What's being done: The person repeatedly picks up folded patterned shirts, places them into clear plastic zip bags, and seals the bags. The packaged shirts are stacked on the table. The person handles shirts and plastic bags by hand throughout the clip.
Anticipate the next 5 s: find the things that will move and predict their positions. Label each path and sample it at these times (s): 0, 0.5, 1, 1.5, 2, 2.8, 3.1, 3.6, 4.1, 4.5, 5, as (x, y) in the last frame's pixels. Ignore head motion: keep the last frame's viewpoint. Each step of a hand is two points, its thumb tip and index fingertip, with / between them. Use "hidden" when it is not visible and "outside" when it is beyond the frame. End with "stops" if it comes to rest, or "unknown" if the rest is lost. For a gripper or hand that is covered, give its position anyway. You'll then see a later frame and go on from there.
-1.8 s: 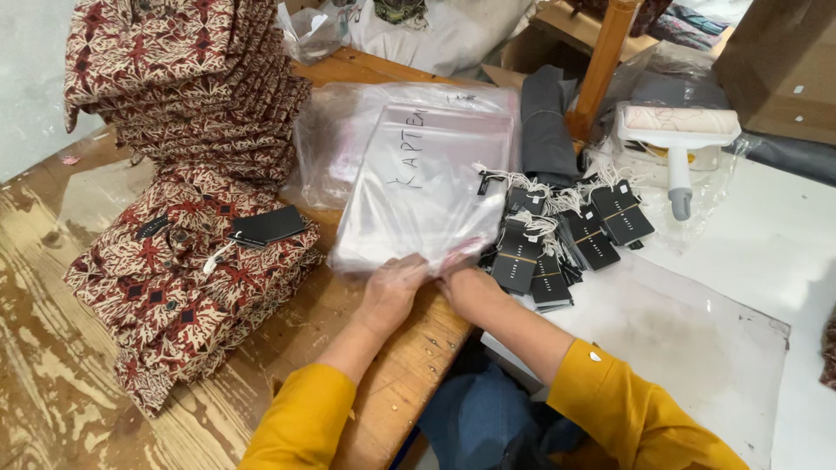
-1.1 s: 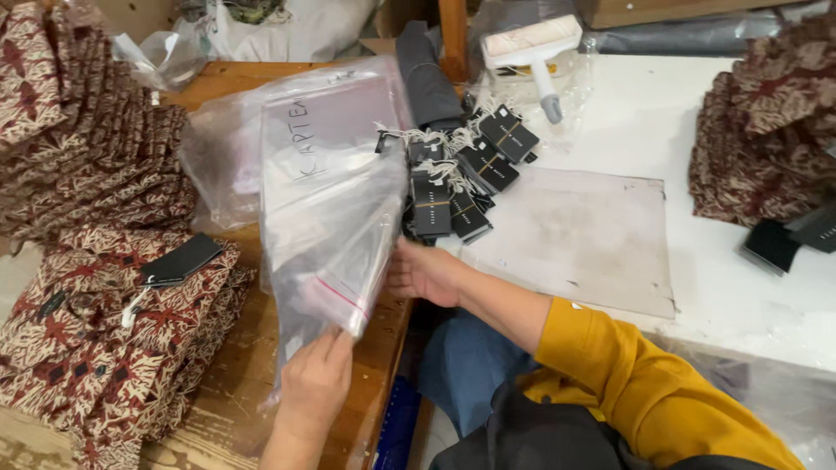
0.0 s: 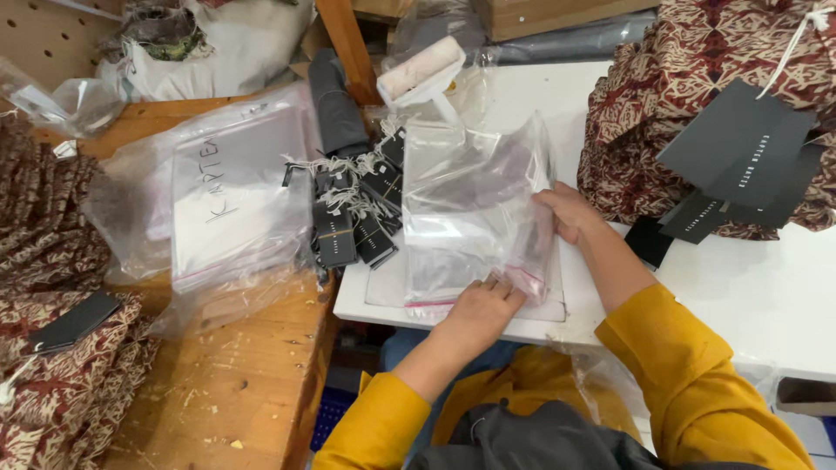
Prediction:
bunch of clear plastic bags: (475, 219) (492, 207) (489, 209) (491, 212) (490, 216) (476, 177) (457, 200) (489, 230) (494, 230) (488, 226) (459, 172)
left hand: (507, 306)/(517, 292) (486, 280)/(495, 262) (454, 259)/(453, 255) (457, 270)/(451, 248) (456, 274)/(451, 252) (494, 188)/(476, 176) (463, 182)/(454, 162) (422, 219)/(401, 204) (459, 253)/(459, 251) (461, 259)/(462, 254) (663, 159)/(733, 122)
right hand: (534, 194)/(534, 184) (524, 280)/(513, 257) (533, 276)/(521, 249) (566, 221)/(595, 214) (565, 219)/(587, 216) (498, 231)/(491, 217) (555, 234)/(550, 189) (515, 269)/(504, 243) (548, 308)/(531, 255) (552, 275)/(547, 256) (780, 220)/(784, 198)

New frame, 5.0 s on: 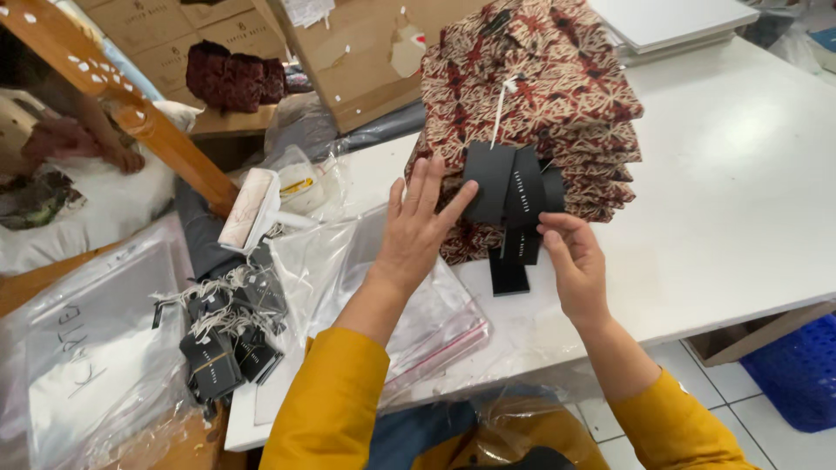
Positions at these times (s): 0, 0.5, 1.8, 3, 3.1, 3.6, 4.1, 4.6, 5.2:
folded red patterned shirt: (525, 72) (532, 85) (381, 342) (383, 339) (380, 338) (393, 327) (389, 340) (377, 326) (386, 334)
left hand: (442, 217)/(466, 181) (497, 163)/(513, 115) (285, 418)/(251, 392) (320, 379)/(308, 367) (315, 376)/(307, 366) (320, 370)/(337, 362) (329, 387)/(343, 370) (307, 386)/(293, 363) (349, 382)/(339, 352)
right hand: (550, 236)/(547, 218) (535, 252)/(522, 243) (487, 337)/(477, 319) (454, 389)/(445, 346) (449, 392)/(442, 347) (483, 325)/(463, 315) (486, 351)/(455, 333) (452, 304)/(427, 292) (430, 354)/(431, 331)

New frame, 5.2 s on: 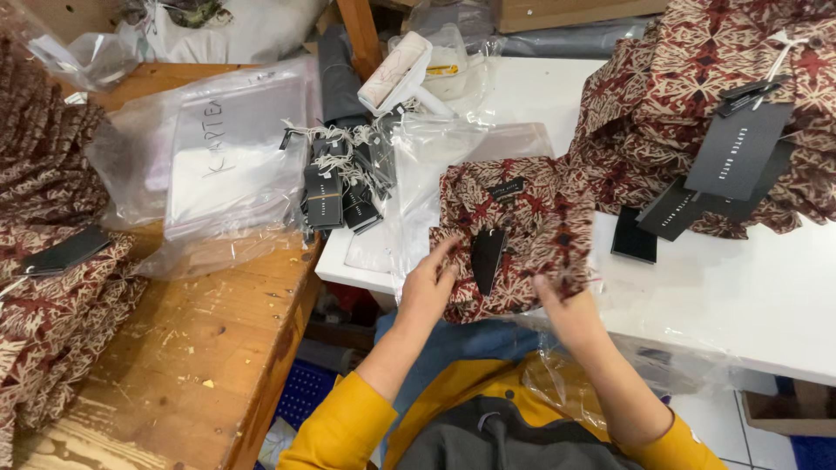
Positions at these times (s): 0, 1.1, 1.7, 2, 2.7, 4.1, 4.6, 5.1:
clear plastic bag: hidden (483, 212) (470, 202) (465, 193) (458, 194) (482, 205) (471, 223) (463, 198)
folded red patterned shirt: (515, 238) (358, 250) (521, 329) (519, 312) (501, 296) (511, 329) (523, 352) (518, 317)
left hand: (456, 267)/(455, 237) (339, 299)/(332, 294) (428, 368)/(424, 352) (432, 357)/(430, 340) (426, 333)/(420, 320) (425, 365)/(422, 351) (426, 388)/(429, 376) (416, 366)/(414, 350)
right hand: (541, 275)/(546, 256) (506, 251)/(510, 246) (518, 173)/(521, 154) (528, 172)/(522, 161) (523, 186)/(514, 174) (569, 162)/(561, 152) (540, 199)/(536, 190) (542, 177)/(537, 168)

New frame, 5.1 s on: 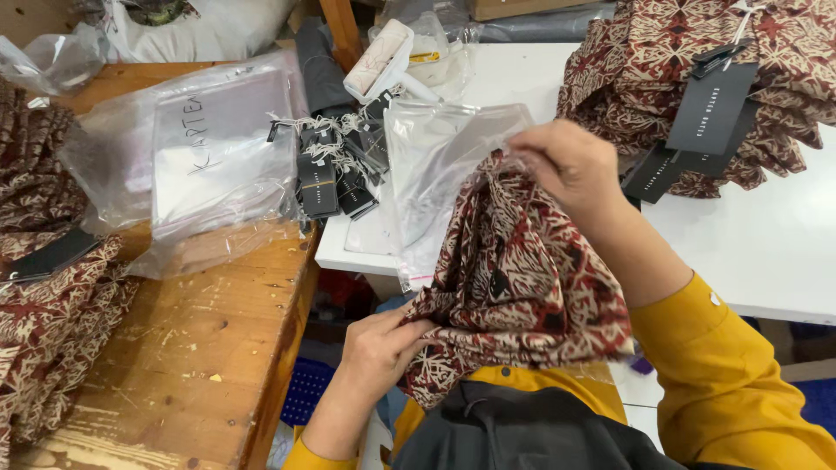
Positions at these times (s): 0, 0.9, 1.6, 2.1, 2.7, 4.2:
clear plastic bag: (464, 170) (488, 154) (476, 134) (483, 143) (481, 173) (503, 276)
folded red patterned shirt: (520, 281) (459, 260) (442, 234) (477, 211) (495, 241) (504, 286)
left hand: (426, 337)/(424, 321) (420, 299)/(416, 288) (430, 252)/(418, 253) (401, 219)/(394, 199) (418, 230)/(418, 222) (389, 250)/(382, 234)
right hand: (536, 145)/(531, 136) (534, 121)/(534, 108) (480, 216)/(457, 190) (544, 229)/(550, 202) (571, 232)/(573, 222) (596, 232)/(603, 214)

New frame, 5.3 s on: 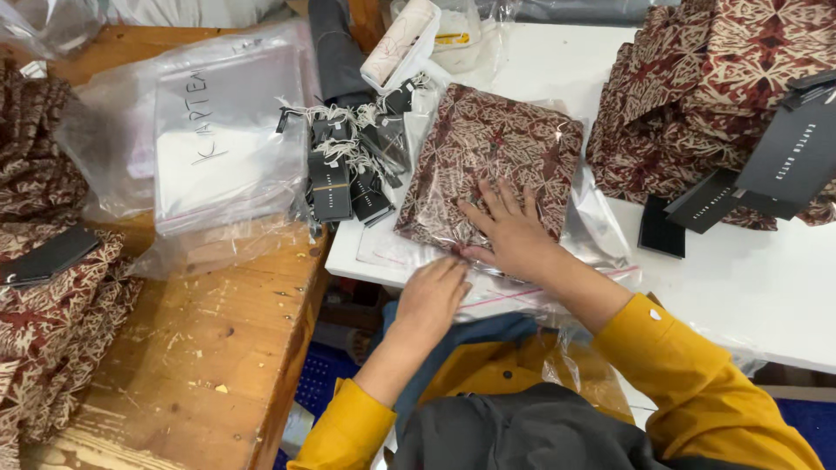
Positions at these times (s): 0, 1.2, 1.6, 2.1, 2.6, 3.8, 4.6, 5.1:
clear plastic bag: (490, 176) (492, 175) (490, 178) (491, 174) (494, 180) (488, 198) outside outside
folded red patterned shirt: (490, 172) (493, 172) (491, 175) (491, 172) (495, 177) (488, 198) outside outside
left hand: (469, 289)/(466, 271) (486, 298)/(488, 284) (485, 313)/(491, 308) (475, 292)/(480, 289) (405, 278)/(417, 267) (422, 242)/(410, 243) (421, 225)/(409, 209) (823, 138)/outside
right hand: (463, 250)/(460, 199) (506, 256)/(497, 211) (507, 257)/(498, 211) (507, 257)/(499, 211) (537, 286)/(534, 255) (568, 258)/(587, 244) outside outside

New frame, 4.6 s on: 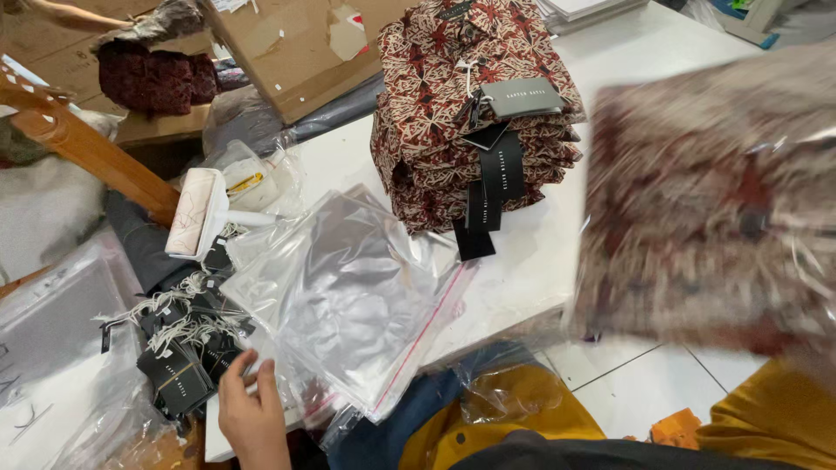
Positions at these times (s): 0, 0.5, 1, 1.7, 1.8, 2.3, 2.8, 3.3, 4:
clear plastic bag: (712, 215) (694, 150) (636, 169) stops
folded red patterned shirt: (712, 215) (694, 150) (636, 169) stops
folded red patterned shirt: (477, 65) (477, 65) (484, 61) (430, 227) (406, 259) (376, 304) (383, 299) (399, 296) (412, 300)
left hand: (271, 364)/(256, 355) (487, 159)/(501, 114) (474, 116)/(492, 84) (401, 350)/(418, 298) (397, 377)/(408, 326) (279, 393)/(243, 384) (306, 360)/(304, 348) (339, 358)/(324, 346) (354, 373)/(345, 355)
right hand: (728, 179)/(731, 167) (613, 210)/(612, 193) (538, 227)/(532, 224) (447, 186)/(399, 198) (424, 199)/(382, 215) (469, 286)/(454, 281) (455, 326)/(444, 293) (463, 369)/(446, 329) (469, 318)/(457, 299)

